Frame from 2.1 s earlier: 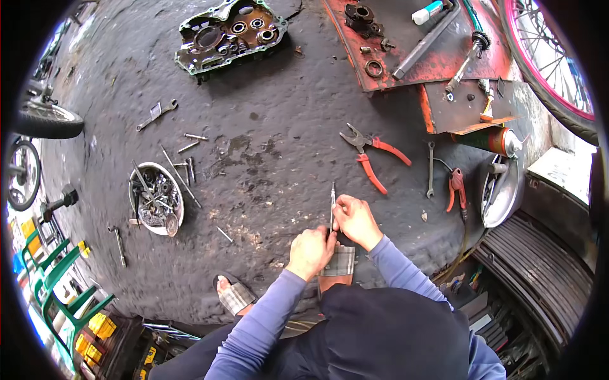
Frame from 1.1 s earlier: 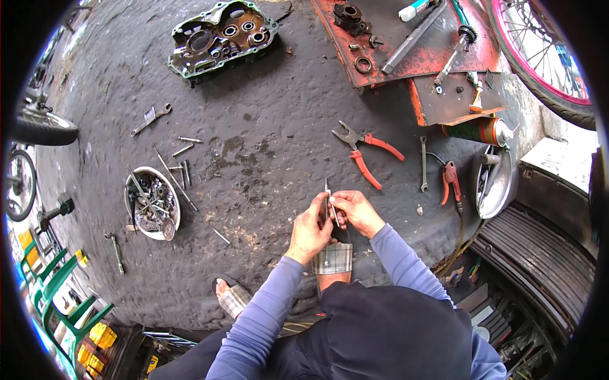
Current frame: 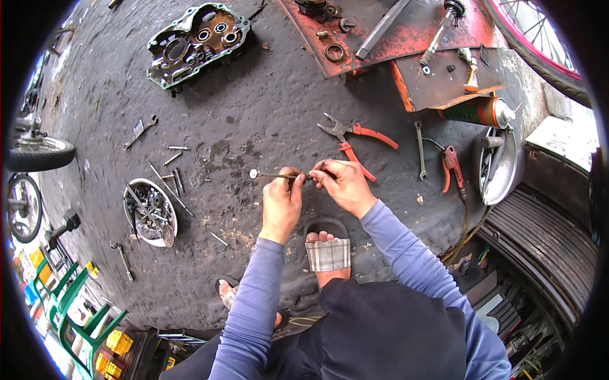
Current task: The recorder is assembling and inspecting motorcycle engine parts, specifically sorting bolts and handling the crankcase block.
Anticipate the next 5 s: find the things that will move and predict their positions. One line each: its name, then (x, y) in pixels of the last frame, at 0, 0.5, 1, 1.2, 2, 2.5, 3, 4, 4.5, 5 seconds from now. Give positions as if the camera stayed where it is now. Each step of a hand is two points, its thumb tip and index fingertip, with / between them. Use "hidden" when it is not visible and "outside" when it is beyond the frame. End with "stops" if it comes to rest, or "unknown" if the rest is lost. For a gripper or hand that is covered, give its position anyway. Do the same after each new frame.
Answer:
long steel bolt: (283, 176) (284, 177) (289, 187) (291, 189) (292, 194) (286, 197) (282, 201) (273, 197) (272, 200) (276, 207)
red-handled pliers: (351, 139) (351, 139) (351, 139) (349, 140) (337, 202) (332, 218) (333, 204) (355, 186) (346, 187) (364, 173)
left hand: (301, 176)/(299, 175) (304, 178)/(306, 168) (308, 179)/(308, 172) (310, 179)/(309, 173) (309, 184)/(309, 177) (306, 184)/(304, 176) (306, 187)/(300, 180) (295, 184)/(294, 179) (292, 187)/(290, 183) (283, 195)/(285, 185)
right hand: (315, 173)/(317, 174) (311, 176)/(314, 173) (319, 182)/(317, 169) (350, 155)/(364, 123) (339, 209)/(337, 170) (331, 222)/(331, 187) (332, 213)/(334, 173) (346, 197)/(359, 164) (341, 198)/(350, 168) (329, 193)/(321, 186)

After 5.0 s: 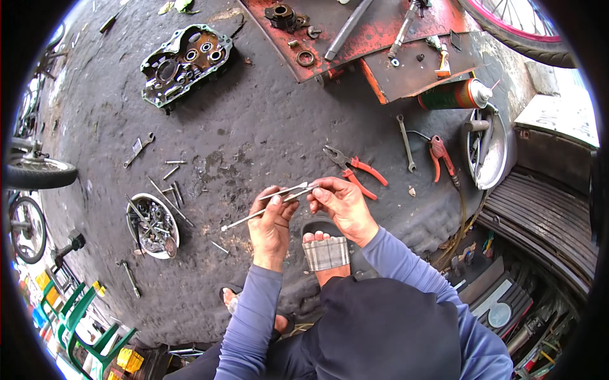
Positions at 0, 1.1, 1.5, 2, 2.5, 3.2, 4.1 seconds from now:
long steel bolt: (269, 208) (286, 196) (290, 196) (283, 205) (282, 217) (272, 218) (284, 216)
short flat-tipped metal rod: (283, 191) (313, 175) stops
red-handled pliers: (351, 167) (351, 167) (351, 167) (352, 177) (320, 197) (313, 206) (323, 200)
left hand: (275, 196)/(277, 188) (252, 182)/(259, 174) (265, 179)/(280, 174) (281, 197)/(294, 208) (278, 211)/(286, 229) (276, 216)/(272, 215) (269, 230)/(274, 250)
right hand: (318, 191)/(311, 185) (312, 212)/(318, 229) (312, 212)/(314, 230) (354, 197)/(355, 178) (341, 215)/(316, 181) (329, 231)/(321, 203) (333, 223)/(324, 207)

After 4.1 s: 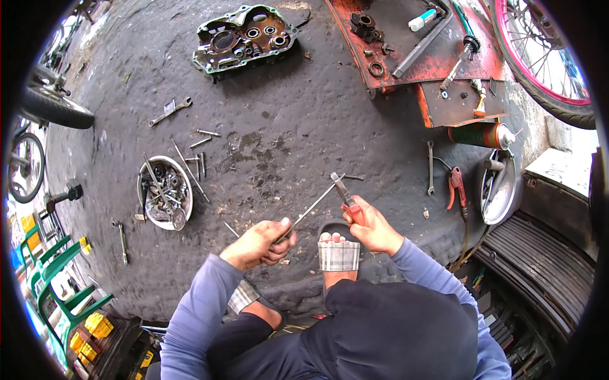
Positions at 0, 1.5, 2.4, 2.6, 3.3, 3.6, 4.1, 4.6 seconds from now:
red-handled pliers: (350, 202) (348, 206) (348, 212) (345, 216) stops
left hand: (292, 221)/(292, 242) (287, 219)/(288, 236) (305, 223)/(309, 220) (317, 206)/(315, 194) (310, 202)/(314, 197) (308, 200)/(315, 198) (307, 195)/(316, 199) (310, 199)/(315, 207)
right hand: (352, 227)/(346, 210) (357, 230)/(345, 196) (354, 233)/(343, 201) (347, 236)/(341, 206) (352, 233)/(346, 205) stops

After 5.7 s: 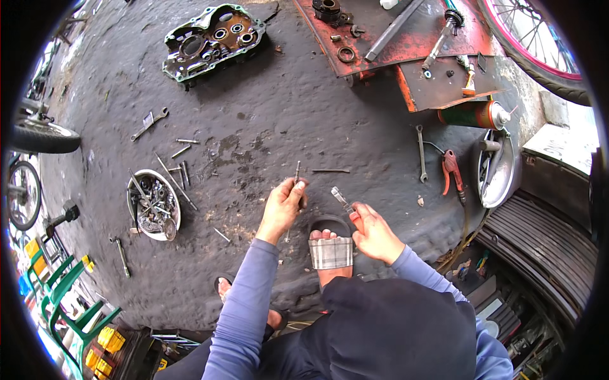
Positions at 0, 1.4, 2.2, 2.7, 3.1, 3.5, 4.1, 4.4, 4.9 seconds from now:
short flat-tipped metal rod: (330, 170) (325, 181) (319, 196) (318, 201) (319, 200) (322, 199) (314, 195) stops
red-handled pliers: (351, 211) (363, 194) stops
left hand: (302, 183)/(308, 185) (289, 197)/(299, 194) (302, 200)/(311, 198) (303, 199)/(309, 197) (306, 202)/(310, 200) (312, 199)/(307, 199) (304, 195)/(301, 196) stops
right hand: (360, 229)/(355, 205) (337, 171)/(339, 169) (323, 199)/(326, 198) (319, 205)/(318, 208) (320, 202)/(326, 204) (324, 196)/(329, 200) (317, 196)/(321, 196) stops

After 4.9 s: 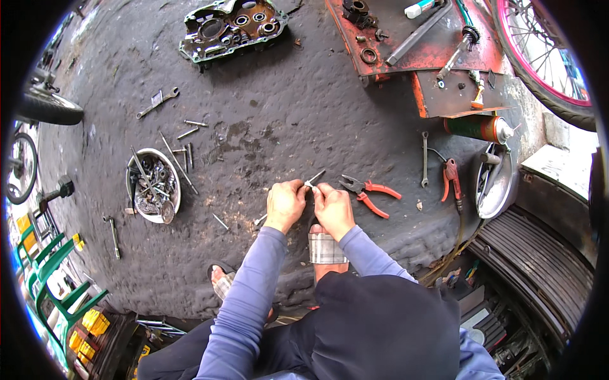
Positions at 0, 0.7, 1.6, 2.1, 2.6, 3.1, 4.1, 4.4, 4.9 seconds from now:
long steel bolt: (293, 196) (293, 192) (295, 199) (292, 196) (300, 205) (289, 200) (320, 217) (319, 216) (311, 220)
left hand: (305, 186)/(302, 186) (306, 186)/(303, 184) (307, 188)/(304, 187) (309, 186)/(306, 183) (309, 199)/(307, 203) (299, 202)/(300, 198) (326, 206)/(332, 205) (325, 205)/(332, 207) (314, 211)/(314, 206)
right hand: (317, 189)/(319, 192) (314, 182)/(319, 180) (314, 185)/(316, 183) (310, 174)/(307, 172) (323, 197)/(324, 194) (313, 182)/(311, 178) (331, 201)/(330, 205) (326, 199)/(329, 197) (318, 191)/(317, 188)

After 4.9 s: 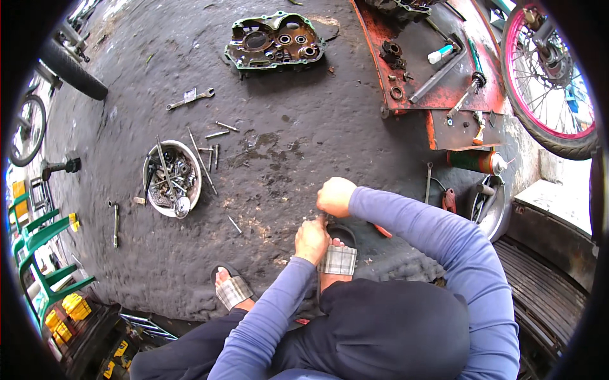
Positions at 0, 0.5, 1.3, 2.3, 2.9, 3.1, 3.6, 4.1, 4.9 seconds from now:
long steel bolt: (321, 234) (315, 208) (301, 193) (304, 194) (302, 197) (306, 205) (302, 200) (300, 201) (310, 199)
red-handled pliers: (379, 225) (379, 225) (365, 226) (359, 199) (353, 203) stops
left hand: (325, 225)/(325, 221) (322, 199)/(325, 198) (307, 190)/(308, 163) (312, 199)/(318, 176) (305, 200)/(318, 180) (309, 208)/(325, 183) (304, 203)/(319, 178) (303, 203)/(319, 178) (315, 198)/(318, 185)
right hand: (331, 207)/(330, 205) (361, 191)/(362, 196) (356, 239)/(356, 233) (363, 219)/(357, 203) (358, 223)/(353, 210) (356, 222)/(352, 211) (353, 224)/(349, 212) (354, 224)/(351, 212) (356, 220)/(353, 209)

